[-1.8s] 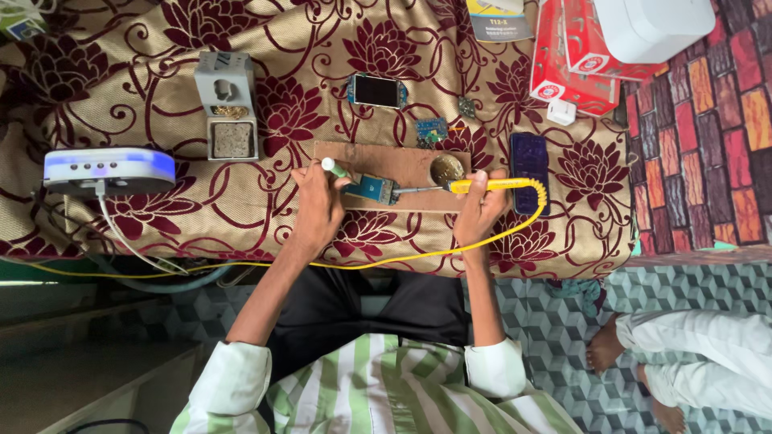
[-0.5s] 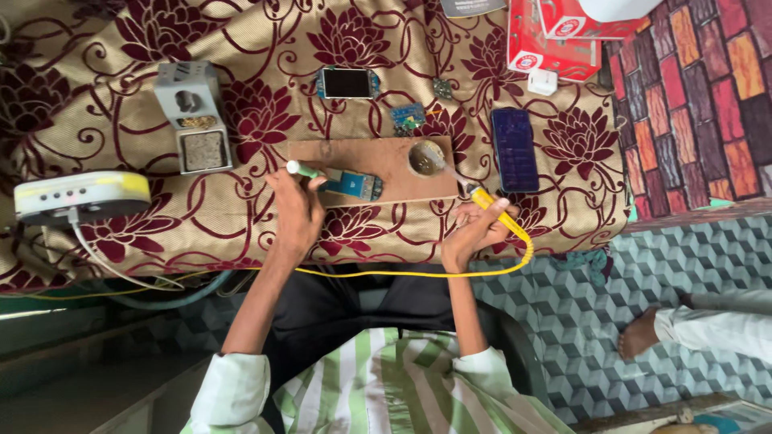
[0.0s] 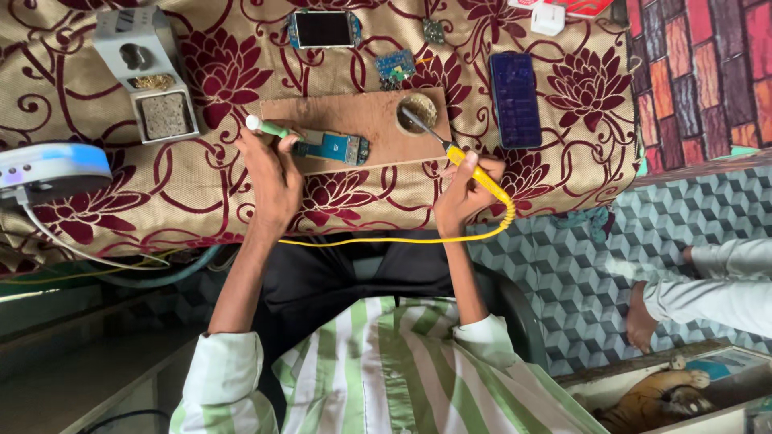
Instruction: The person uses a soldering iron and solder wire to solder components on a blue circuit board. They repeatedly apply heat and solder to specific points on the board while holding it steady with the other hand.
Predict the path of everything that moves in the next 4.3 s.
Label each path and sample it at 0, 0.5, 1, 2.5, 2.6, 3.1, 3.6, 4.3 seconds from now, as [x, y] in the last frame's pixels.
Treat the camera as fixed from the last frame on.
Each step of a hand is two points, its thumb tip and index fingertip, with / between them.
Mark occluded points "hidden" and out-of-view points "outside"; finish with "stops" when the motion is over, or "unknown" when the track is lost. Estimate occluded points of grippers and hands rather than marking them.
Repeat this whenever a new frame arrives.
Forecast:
yellow soldering iron: [460, 158] [466, 168] [440, 168] [436, 122] [434, 124] [423, 115] [429, 123] [455, 140]
left hand: [286, 139]/[267, 122] [286, 140]/[264, 127] [293, 139]/[281, 131] [290, 138]/[270, 139] [292, 139]/[271, 140] [290, 139]/[268, 139] stops
right hand: [473, 153]/[468, 165] [495, 162]/[476, 171] [466, 159]/[457, 166] [459, 100]/[453, 125] [459, 102]/[453, 125] [442, 92]/[441, 111] [444, 107]/[440, 117] [482, 138]/[467, 150]

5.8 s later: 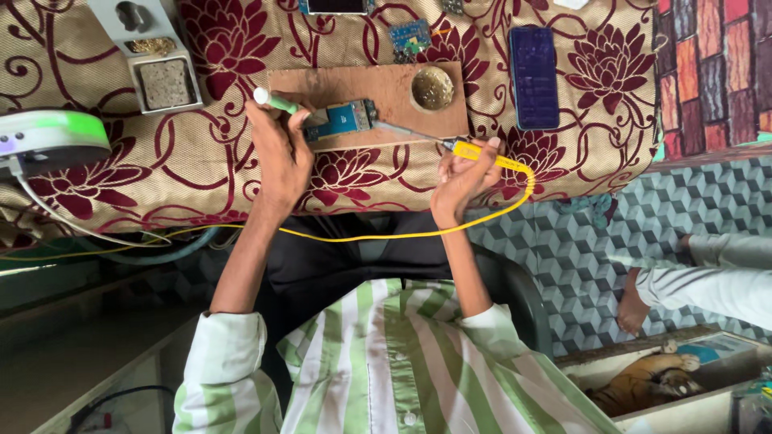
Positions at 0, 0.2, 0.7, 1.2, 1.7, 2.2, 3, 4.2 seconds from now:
yellow soldering iron: [466, 151] [457, 150] [457, 149] [433, 129] [442, 161] [440, 167] [490, 130] [462, 134]
green screwdriver with white cap: [281, 105] [281, 103] [283, 100] [286, 96] [281, 93] [286, 81] [266, 80] [258, 79]
left hand: [300, 108]/[279, 104] [301, 107]/[280, 103] [302, 107]/[282, 98] [297, 115]/[291, 102] [293, 113]/[281, 103] [292, 111]/[284, 95] [278, 112]/[278, 87] [276, 110]/[259, 71]
right hand: [499, 143]/[475, 147] [487, 141]/[475, 145] [488, 137]/[472, 152] [452, 103]/[449, 135] [461, 153]/[461, 172] [455, 163]/[457, 182] [508, 126]/[500, 146] [471, 142]/[474, 132]

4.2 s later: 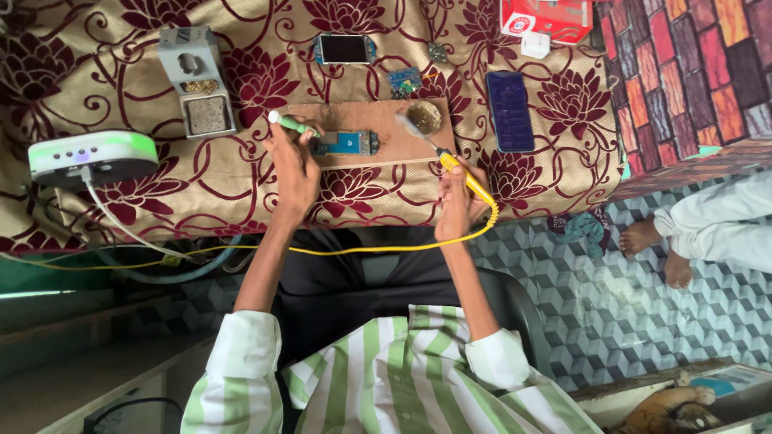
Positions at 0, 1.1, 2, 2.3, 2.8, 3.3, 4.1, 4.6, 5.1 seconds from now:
yellow soldering iron: [450, 163] [437, 127] [431, 125] [437, 134] [481, 164] [473, 172] [491, 193] [496, 203] [478, 196]
green screwdriver with white cap: [292, 124] [304, 130] [297, 135] [300, 134] [297, 137] [295, 146] [333, 162] [343, 129] [338, 168]
blue circuit board with metal shields: [346, 143] [346, 143] [346, 143] [346, 143] [346, 143] [346, 143] [380, 138] [374, 138] [379, 150]
left hand: [303, 148]/[293, 118] [306, 154]/[305, 131] [304, 151]/[300, 137] [305, 150]/[298, 136] [307, 152]/[296, 138] [304, 155]/[282, 144] [345, 165]/[341, 158] [346, 141]/[345, 123] [348, 170]/[342, 161]
right hand: [458, 168]/[460, 162] [450, 111]/[446, 137] [447, 103]/[441, 124] [449, 120]/[441, 138] [487, 170]/[487, 163] [485, 169]/[483, 175] [508, 200]/[493, 193] [515, 207]/[490, 206] [495, 203]/[480, 199]

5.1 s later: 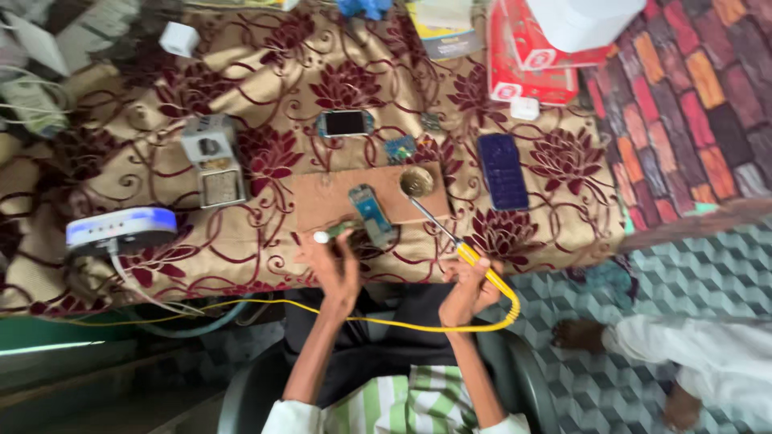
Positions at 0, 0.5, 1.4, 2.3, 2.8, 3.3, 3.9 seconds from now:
yellow soldering iron: [469, 256] [471, 262] [450, 230] [445, 224] stops
green screwdriver with white cap: [334, 231] [332, 209] [313, 212] [316, 224] [312, 221] [313, 215] [317, 217]
blue circuit board with metal shields: [372, 215] [367, 204] [356, 205] stops
left hand: [342, 233]/[337, 225] [331, 217]/[332, 204] [318, 224]/[315, 216] [318, 233]/[321, 218] [316, 236]/[311, 215] [317, 239]/[298, 214] [322, 239]/[320, 217]
right hand: [486, 263]/[473, 258] [488, 268]/[479, 257] [475, 224]/[457, 230] [466, 218]/[451, 225] [462, 217]/[450, 228] [466, 215]/[458, 219] [465, 213]/[454, 220]

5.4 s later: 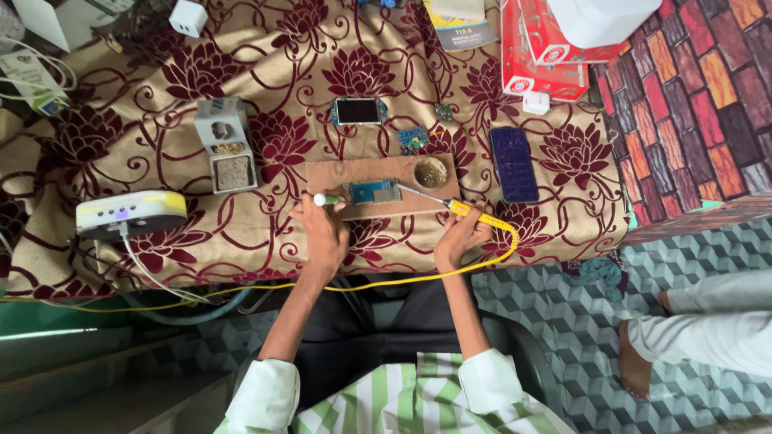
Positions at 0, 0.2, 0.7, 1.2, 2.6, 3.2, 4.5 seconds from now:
yellow soldering iron: [461, 209] [459, 208] [460, 209] [457, 209] [449, 212] [472, 212] [522, 225]
blue circuit board with screen: [358, 111] [358, 111] [358, 111] [358, 111] [358, 111] [358, 111] [394, 116]
left hand: [338, 228]/[328, 198] [336, 227]/[329, 199] [337, 229]/[325, 199] [334, 227]/[327, 199] [328, 201]/[330, 194] [296, 235]/[325, 208] [362, 138]/[378, 117]
right hand: [478, 203]/[466, 210] [476, 202]/[465, 211] [476, 203]/[465, 211] [475, 202]/[465, 213] [466, 205]/[457, 217] [496, 208]/[477, 217] [542, 223]/[529, 221]

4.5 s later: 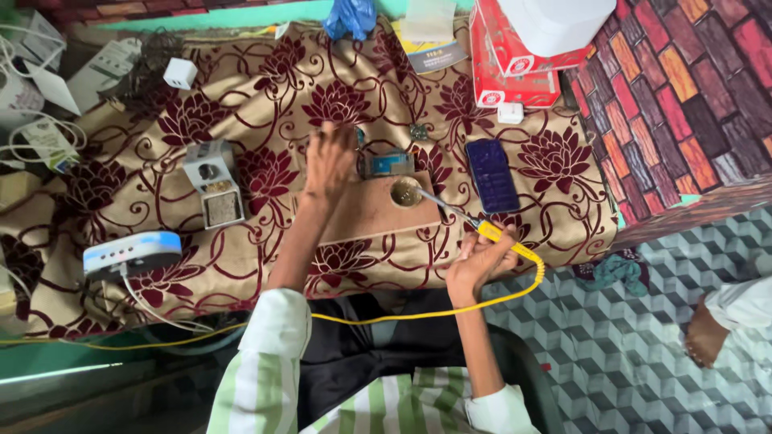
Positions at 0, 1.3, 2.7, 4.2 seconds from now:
yellow soldering iron: [490, 231] [467, 236] [447, 215] [441, 227]
green screwdriver with white cap: hidden hidden [316, 219] [285, 218]
blue circuit board with screen: [357, 136] [353, 208] [338, 210] [319, 212]
left hand: [331, 161]/[345, 138] [321, 245]/[294, 210] [315, 233]/[318, 215] [285, 214]/[274, 189]
right hand: [508, 228]/[498, 227] [493, 229]/[475, 243] [460, 214]/[456, 214] [454, 229]/[445, 220]

